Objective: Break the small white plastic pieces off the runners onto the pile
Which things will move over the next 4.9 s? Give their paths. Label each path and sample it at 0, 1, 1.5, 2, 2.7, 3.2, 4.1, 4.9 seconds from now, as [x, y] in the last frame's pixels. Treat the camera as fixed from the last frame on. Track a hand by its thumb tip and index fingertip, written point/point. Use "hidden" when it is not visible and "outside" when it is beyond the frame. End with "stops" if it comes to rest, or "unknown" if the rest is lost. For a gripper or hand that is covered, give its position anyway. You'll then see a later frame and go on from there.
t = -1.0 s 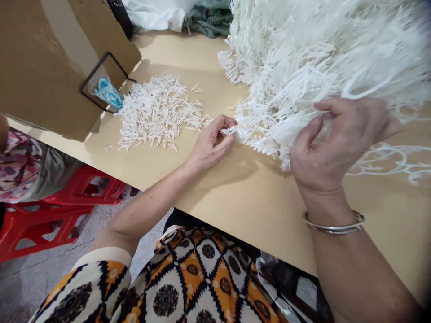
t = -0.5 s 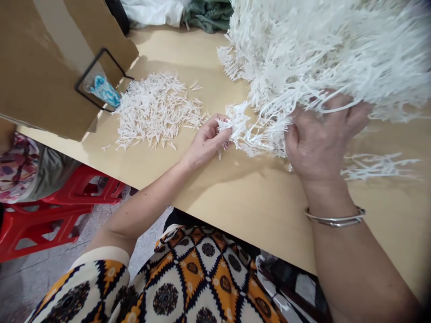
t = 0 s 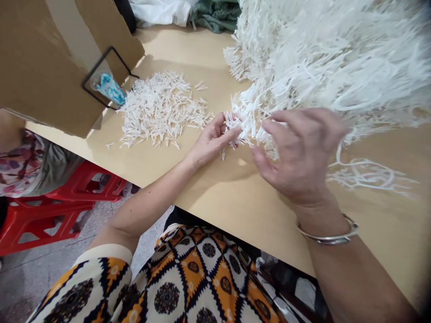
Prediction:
bunch of white plastic runners: [251, 121] [258, 135] [261, 136] [262, 124] [253, 134] [259, 131] [252, 141] [257, 138]
left hand: [247, 125]/[240, 124] [252, 147]/[247, 128] [252, 133]/[245, 134] [245, 128]/[238, 127] [251, 137]/[242, 132] [249, 139]/[245, 139] [211, 115]/[207, 108] [237, 144]/[238, 145]
right hand: [255, 148]/[259, 120] [252, 141]/[254, 127] [260, 138]/[257, 134] [271, 135]/[275, 120] [262, 136]/[250, 137] [255, 144]/[255, 142] [252, 148]/[248, 145] [254, 144]/[255, 145]

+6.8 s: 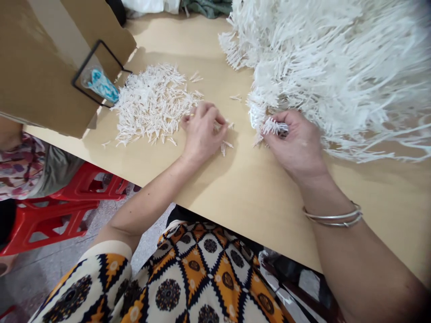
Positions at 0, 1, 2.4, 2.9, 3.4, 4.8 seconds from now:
bunch of white plastic runners: [268, 127] [257, 131] [271, 121] [260, 129] [255, 129] [276, 116]
left hand: [225, 124]/[221, 124] [249, 140]/[242, 139] [223, 121]/[225, 121] [249, 133]/[238, 139] [249, 139]/[236, 151] [249, 145]/[238, 152]
right hand: [265, 131]/[266, 125] [248, 134]/[253, 128] [268, 126]/[268, 128] [253, 131]/[255, 132] [254, 130]/[255, 129] [276, 119]/[284, 119]

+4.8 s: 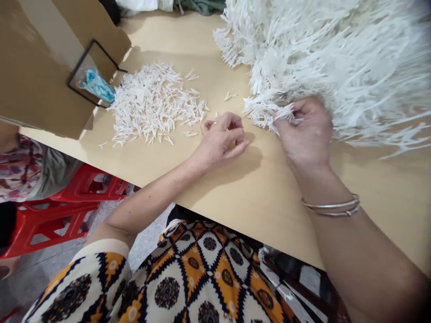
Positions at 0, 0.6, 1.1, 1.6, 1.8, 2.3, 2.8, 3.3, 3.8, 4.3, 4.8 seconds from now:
bunch of white plastic runners: [273, 113] [256, 125] [250, 130] [254, 126] [253, 127] [264, 122] [252, 126] [255, 124] [260, 125] [256, 121] [254, 121]
left hand: [246, 143]/[235, 150] [240, 128]/[231, 126] [242, 129]/[237, 130] [250, 127]/[241, 134] [247, 126]/[237, 135] [226, 120]/[222, 126] [251, 135]/[236, 134] [242, 137]/[235, 141] [205, 113]/[196, 92] [257, 178]/[246, 172] [212, 117]/[209, 118]
right hand: [273, 116]/[281, 115] [255, 131]/[259, 126] [250, 128]/[246, 125] [251, 129]/[250, 126] [249, 130]/[248, 129] [263, 123]/[262, 121] [251, 131]/[255, 124] [255, 127]/[258, 123] [261, 134]/[266, 118] [257, 126]/[266, 120] [255, 126]/[259, 122]

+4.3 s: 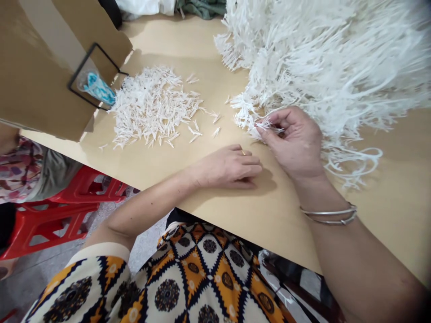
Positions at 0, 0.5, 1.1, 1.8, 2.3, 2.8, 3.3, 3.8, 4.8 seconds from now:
bunch of white plastic runners: [257, 125] [255, 125] [256, 125] [256, 129] [251, 129] [253, 124] [255, 123] [256, 125] [253, 134]
left hand: [258, 182]/[247, 176] [213, 121]/[210, 122] [236, 136]/[231, 129] [251, 139]/[243, 124] [245, 120]/[236, 123] [235, 107]/[228, 114] [207, 94]/[201, 98] [255, 139]/[249, 127] [253, 136]/[246, 129]
right hand: [258, 130]/[267, 124] [256, 130]/[260, 126] [257, 131]/[260, 127] [251, 129]/[264, 124] [250, 134]/[251, 122] [257, 128]/[258, 127] [261, 127]/[260, 125] [252, 130]/[258, 127] [252, 131]/[252, 126]

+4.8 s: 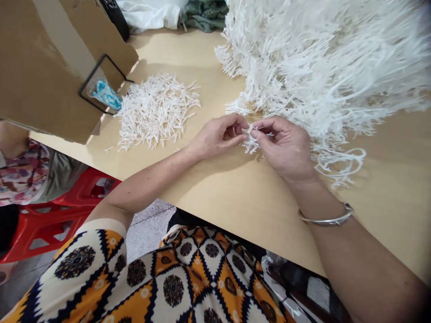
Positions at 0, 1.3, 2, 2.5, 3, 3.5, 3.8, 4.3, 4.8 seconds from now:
left hand: [253, 137]/[246, 131] [250, 128]/[239, 132] [222, 103]/[210, 94] [249, 127]/[242, 129] [204, 92]/[197, 98] [248, 129]/[249, 122] [251, 132]/[244, 131] [215, 96]/[216, 105] [244, 123]/[234, 111]
right hand: [251, 133]/[251, 129] [249, 133]/[250, 130] [248, 134]/[253, 134] [247, 135]/[249, 134] [249, 138]/[251, 138] [251, 133]/[257, 130] [251, 135]/[257, 131] [249, 138]/[249, 134] [250, 136]/[260, 126]

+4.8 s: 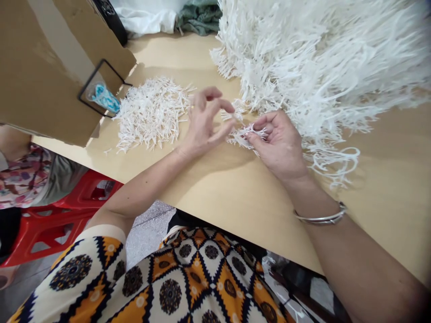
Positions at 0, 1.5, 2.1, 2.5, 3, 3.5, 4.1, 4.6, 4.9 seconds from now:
left hand: [239, 123]/[230, 112] [231, 128]/[230, 131] [195, 97]/[188, 97] [236, 126]/[230, 119] [237, 131]/[232, 131] [241, 133]/[237, 133] [247, 135]/[234, 142] [221, 109]/[209, 104] [252, 134]/[239, 136]
right hand: [246, 136]/[256, 126] [237, 136]/[245, 130] [243, 137]/[249, 129] [249, 140]/[249, 123] [251, 134]/[247, 121] [248, 136]/[246, 130] [252, 129]/[253, 131] [256, 128]/[256, 128] [253, 128]/[252, 129]

